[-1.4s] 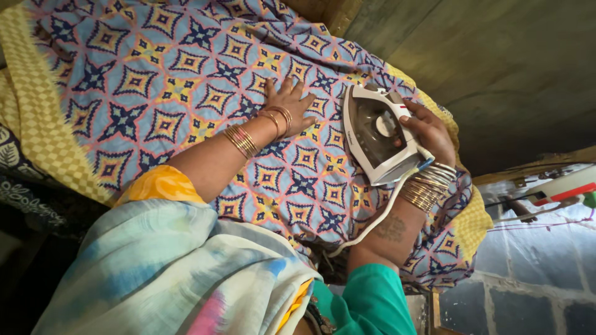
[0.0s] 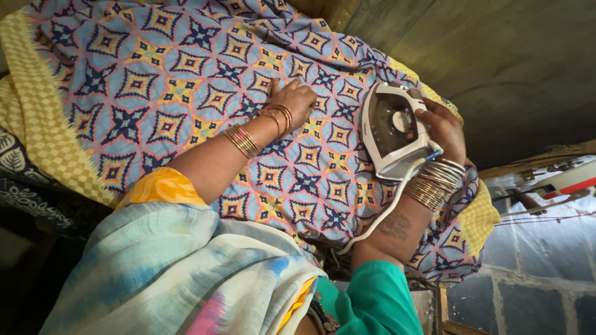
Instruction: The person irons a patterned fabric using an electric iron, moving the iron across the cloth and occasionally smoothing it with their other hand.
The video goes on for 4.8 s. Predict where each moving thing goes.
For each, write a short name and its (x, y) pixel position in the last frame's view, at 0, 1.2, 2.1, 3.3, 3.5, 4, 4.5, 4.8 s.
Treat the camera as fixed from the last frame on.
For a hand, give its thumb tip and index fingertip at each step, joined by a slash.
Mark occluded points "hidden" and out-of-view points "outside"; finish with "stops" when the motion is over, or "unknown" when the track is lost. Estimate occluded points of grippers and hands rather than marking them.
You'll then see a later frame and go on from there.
white and grey electric iron: (397, 130) (371, 128) (340, 98) (332, 108) (350, 128) (333, 101) (343, 126) (338, 124)
left hand: (310, 110)/(313, 106) (321, 131)/(321, 101) (295, 82)/(285, 53) (251, 102)/(245, 66) stops
right hand: (419, 112)/(412, 100) (394, 109)/(389, 95) (356, 73)/(354, 64) (346, 86)/(337, 73) (368, 110)/(356, 96) (348, 77)/(340, 65) (362, 108)/(351, 90) (359, 107)/(351, 89)

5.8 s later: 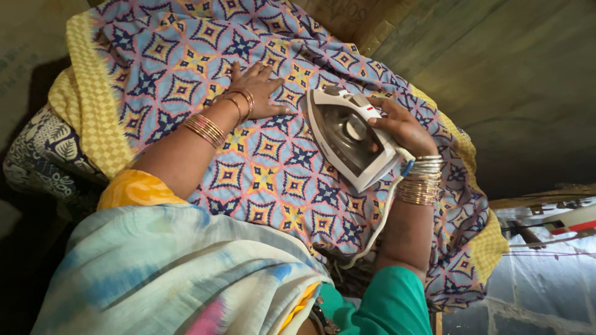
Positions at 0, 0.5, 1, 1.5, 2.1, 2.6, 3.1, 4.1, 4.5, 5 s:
white and grey electric iron: (352, 137) (330, 103) (353, 157) (321, 125) (343, 160) (298, 135) (331, 170) (303, 166) (291, 148) (278, 113)
left hand: (287, 113)/(282, 80) (282, 114)/(280, 77) (227, 106)/(213, 67) (271, 236)/(292, 209) (252, 220)/(254, 215) (245, 225)/(248, 223) (231, 171)/(226, 128) (226, 101)/(221, 76) (220, 76)/(219, 52) (222, 72)/(219, 48)
right hand: (370, 121)/(362, 103) (346, 80)/(342, 68) (377, 145)/(364, 124) (340, 109)/(330, 91) (365, 148)/(351, 125) (313, 118)/(300, 97) (353, 160)/(336, 135) (319, 153)/(307, 127) (304, 135)/(296, 112) (284, 88)/(281, 72)

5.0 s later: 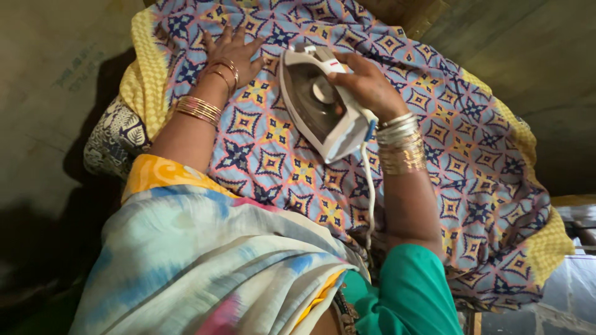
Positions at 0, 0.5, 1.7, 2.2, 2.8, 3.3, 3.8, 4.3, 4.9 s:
white and grey electric iron: (321, 100) (341, 119) (351, 130) (361, 131) (335, 138) (359, 88) (350, 128) (389, 107) (399, 141)
left hand: (265, 61)/(262, 38) (286, 81)/(287, 59) (324, 82)/(326, 75) (383, 122)/(368, 81) (351, 120)/(355, 78) (386, 59)/(389, 29) (378, 106)/(388, 74) (422, 82)/(430, 55) (431, 129)/(446, 105)
right hand: (330, 75)/(326, 59) (351, 98)/(350, 80) (390, 84)/(384, 74) (369, 115)/(377, 91) (367, 116)/(379, 94) (380, 110)/(388, 91) (412, 108)/(422, 97) (446, 115)/(456, 113) (443, 120)/(457, 114)

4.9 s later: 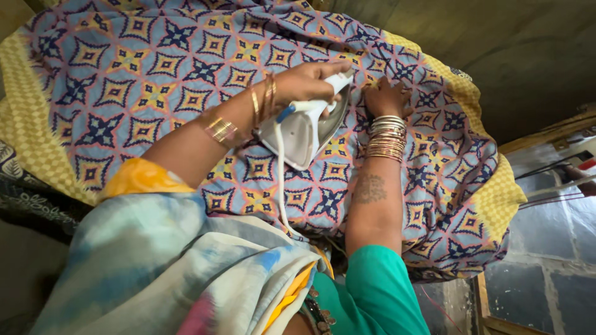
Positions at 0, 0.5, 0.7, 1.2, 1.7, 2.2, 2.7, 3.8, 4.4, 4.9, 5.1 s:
white and grey electric iron: (309, 117) (318, 105) (292, 115) (318, 90) (288, 99) (262, 105) (265, 97) (244, 95) (252, 88) (240, 97) (235, 102)
left hand: (333, 96)/(349, 68) (345, 79)/(362, 47) (317, 96)/(330, 61) (345, 63)/(355, 35) (311, 75)/(323, 38) (282, 78)/(293, 46) (287, 67)/(294, 32) (261, 64)/(267, 24) (271, 57)/(277, 22) (254, 64)/(257, 28) (252, 73)/(257, 34)
right hand: (368, 86)/(384, 77) (362, 88)/(380, 76) (368, 85)/(387, 75) (367, 86)/(384, 73) (354, 83)/(364, 69) (328, 84)/(342, 65) (341, 79)/(366, 69) (317, 83)/(336, 63) (328, 81)/(348, 66) (347, 78)/(374, 72) (356, 72)/(378, 67)

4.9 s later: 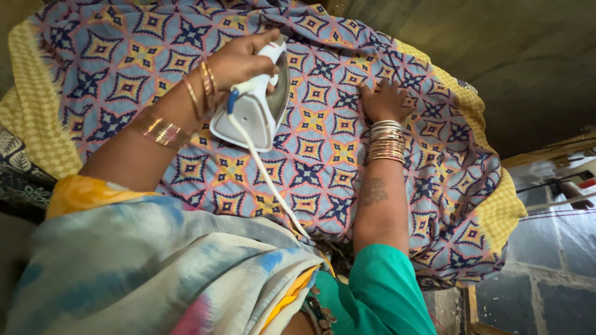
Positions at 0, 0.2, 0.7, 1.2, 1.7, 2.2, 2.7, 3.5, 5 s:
white and grey electric iron: (255, 100) (250, 105) (259, 92) (246, 106) (271, 72) (262, 108) (243, 92) (209, 64) (168, 52)
left hand: (273, 69)/(277, 32) (270, 77)/(276, 38) (279, 63)/(284, 25) (265, 77)/(269, 39) (290, 41)/(297, 10) (277, 74)/(270, 41) (264, 131)/(269, 72) outside/(235, 322) (176, 60)/(164, 36)
right hand: (359, 85)/(385, 80) (368, 80)/(390, 76) (307, 99)/(321, 73) (309, 97)/(323, 70) (310, 96)/(322, 70) (311, 95)/(323, 69) (310, 67)/(313, 42) (254, 48)/(251, 22) (204, 22)/(201, 2)

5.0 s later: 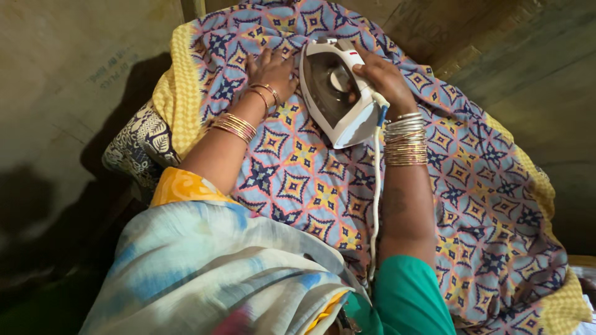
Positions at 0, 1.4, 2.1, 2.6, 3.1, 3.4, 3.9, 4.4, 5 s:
white and grey electric iron: (338, 93) (334, 141) (308, 137) (306, 149) (317, 166) (328, 168) (331, 120) (380, 163) (384, 132)
left hand: (296, 82)/(291, 59) (282, 44)/(277, 32) (259, 21)/(262, 35) (256, 21)/(259, 34) unknown
right hand: (356, 68)/(352, 48) (366, 129)/(350, 100) (331, 125)/(315, 96) (331, 140)/(312, 110) (340, 158)/(324, 126) (355, 160)/(340, 128) (351, 103)/(341, 79) (402, 149)/(390, 121) (398, 106)/(388, 93)

